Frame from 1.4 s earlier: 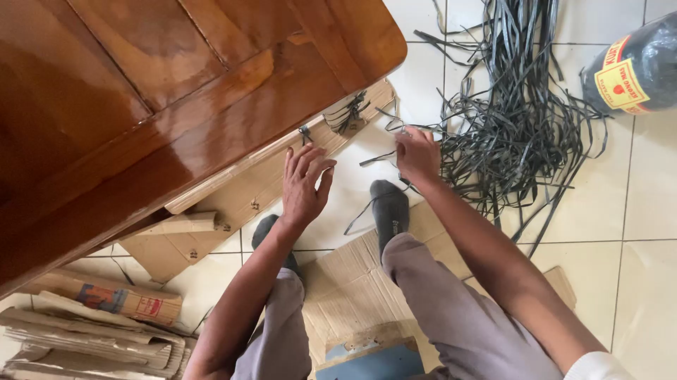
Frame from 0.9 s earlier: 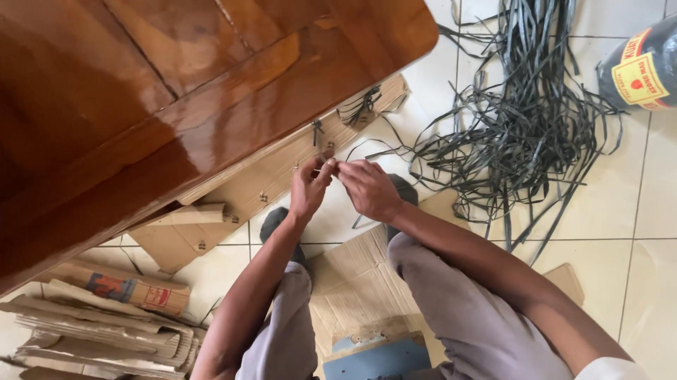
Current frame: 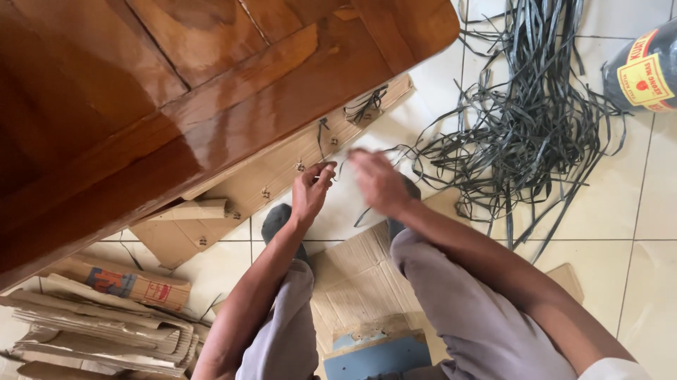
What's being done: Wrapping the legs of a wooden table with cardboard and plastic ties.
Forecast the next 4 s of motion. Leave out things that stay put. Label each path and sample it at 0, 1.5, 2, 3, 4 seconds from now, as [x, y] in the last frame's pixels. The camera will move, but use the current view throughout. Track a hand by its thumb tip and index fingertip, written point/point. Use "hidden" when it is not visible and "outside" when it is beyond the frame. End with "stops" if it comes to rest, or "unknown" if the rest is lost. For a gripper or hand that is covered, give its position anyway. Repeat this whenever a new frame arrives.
black plastic tie: [323, 156] [292, 141] [298, 139] hidden [286, 145]
left hand: [330, 166]/[336, 166] [267, 125]/[264, 112] [272, 128]/[267, 118] [277, 132]/[271, 124] [270, 136]/[268, 126]
right hand: [362, 171]/[354, 157] [298, 137]/[288, 132] [300, 142]/[292, 144] [300, 111]/[299, 120] [285, 140]/[283, 144]

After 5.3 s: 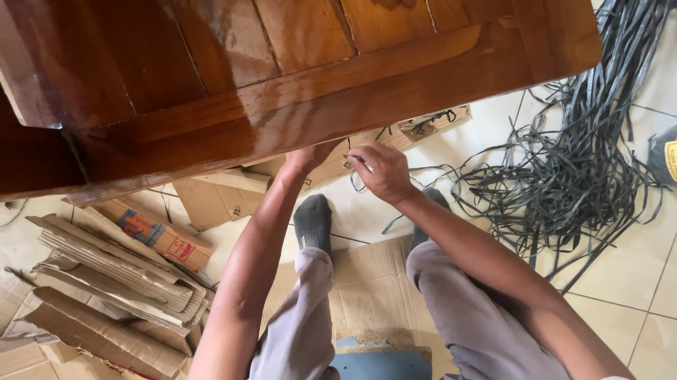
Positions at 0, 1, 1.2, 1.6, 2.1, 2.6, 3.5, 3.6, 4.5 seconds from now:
left hand: [345, 135]/[334, 116] [341, 130]/[335, 111] [341, 129]/[335, 111] [339, 129]/[331, 108] [330, 127]/[330, 115] [330, 129]/[324, 109] [332, 127]/[326, 106] [334, 130]/[327, 106] [337, 133]/[330, 114]
right hand: [349, 158]/[352, 154] [352, 128]/[355, 123] [355, 127]/[356, 121] [353, 132]/[357, 135] [350, 134]/[351, 138] [351, 133]/[353, 139] [357, 135]/[354, 137] [357, 132]/[354, 136] [350, 130]/[353, 132]

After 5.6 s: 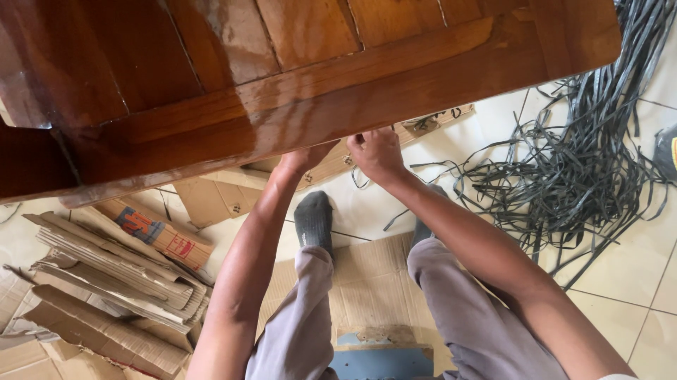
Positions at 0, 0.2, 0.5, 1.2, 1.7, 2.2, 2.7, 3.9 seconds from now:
black plastic tie: hidden hidden hidden [350, 139] [355, 146] [365, 143] [376, 140] [376, 140]
left hand: [342, 134]/[332, 107] [341, 131]/[332, 106] [340, 132]/[334, 108] [339, 132]/[332, 114] [339, 136]/[335, 128] [361, 136]/[346, 125] [454, 234]/[458, 226] [439, 216]/[442, 209]
right hand: [352, 132]/[356, 133] [350, 133]/[354, 135] [351, 133]/[352, 138] [351, 138]/[354, 140] [357, 153]/[360, 152] [414, 170]/[416, 169] [537, 203]/[540, 200] [519, 151]/[524, 149]

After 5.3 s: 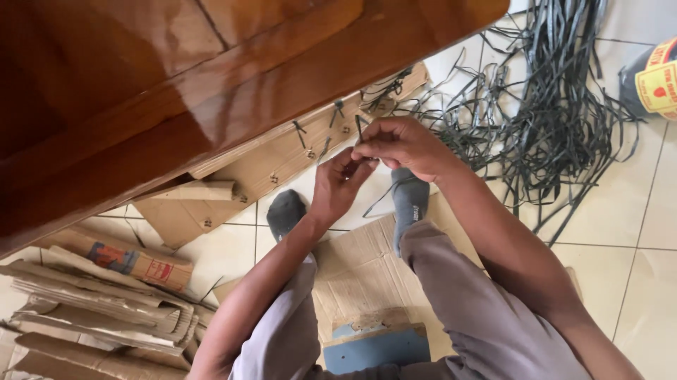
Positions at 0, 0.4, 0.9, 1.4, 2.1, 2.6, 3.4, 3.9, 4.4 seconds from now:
black plastic tie: [360, 132] [326, 148] [329, 154] [428, 105] hidden hidden hidden hidden hidden
black plastic tie: hidden hidden hidden hidden [404, 116] [338, 153] [318, 165] [306, 169] [287, 146]
left hand: [374, 168]/[368, 163] [325, 146]/[330, 154] [322, 151]/[326, 156] [337, 162]/[332, 152] [351, 167]/[348, 150] [352, 166]/[358, 170] [313, 160]/[318, 174] [233, 135]/[228, 126] [258, 115]/[239, 92]
right hand: [366, 147]/[365, 147] [353, 154]/[341, 153] [356, 158]/[355, 172] [429, 105]/[430, 109] [427, 108]/[419, 105] [363, 148]/[352, 149] [329, 171]/[330, 175] [321, 187]/[324, 192] [284, 144]/[283, 147]

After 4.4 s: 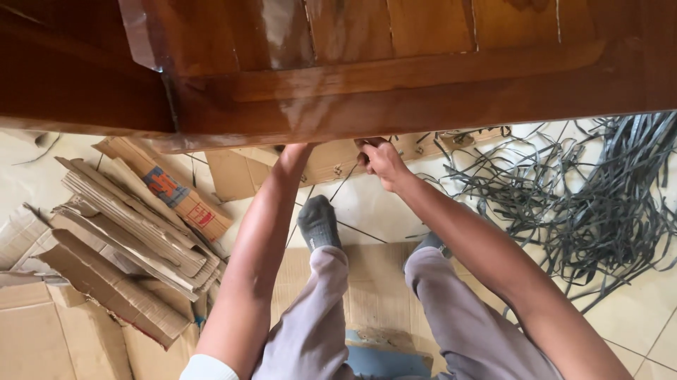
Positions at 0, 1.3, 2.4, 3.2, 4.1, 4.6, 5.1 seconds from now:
left hand: [340, 107]/[331, 80] [351, 128]/[347, 111] [343, 122]/[340, 116] [357, 130]/[351, 115] [357, 126]/[351, 107] [348, 125]/[345, 108] [352, 136]/[353, 112]
right hand: [358, 142]/[355, 145] [362, 90]/[359, 96] [357, 144]/[357, 146] [365, 151]/[365, 146] [373, 123]/[374, 123] [364, 126]/[370, 121] [366, 128]/[368, 130]

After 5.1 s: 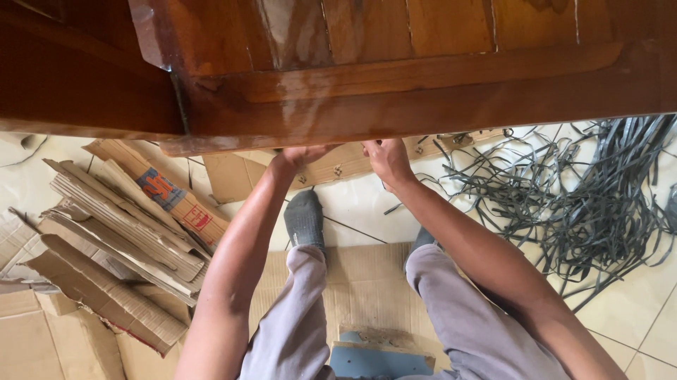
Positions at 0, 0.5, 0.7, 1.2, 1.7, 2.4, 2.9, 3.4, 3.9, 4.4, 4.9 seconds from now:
left hand: [344, 141]/[345, 117] [332, 134]/[331, 121] [330, 134]/[330, 122] [325, 129]/[326, 118] [320, 127]/[322, 112] [331, 138]/[327, 118] [339, 137]/[335, 119] [345, 143]/[342, 122] [344, 143]/[339, 117] [339, 135]/[336, 118] [338, 143]/[334, 118]
right hand: [358, 134]/[361, 136] [361, 137]/[363, 143] [364, 142]/[364, 139] [365, 149]/[365, 149] [366, 151]/[364, 154] [359, 138]/[357, 141] [357, 137]/[354, 144] [355, 135]/[358, 137] [351, 140]/[356, 134] [353, 139]/[355, 140] [353, 141]/[353, 146]

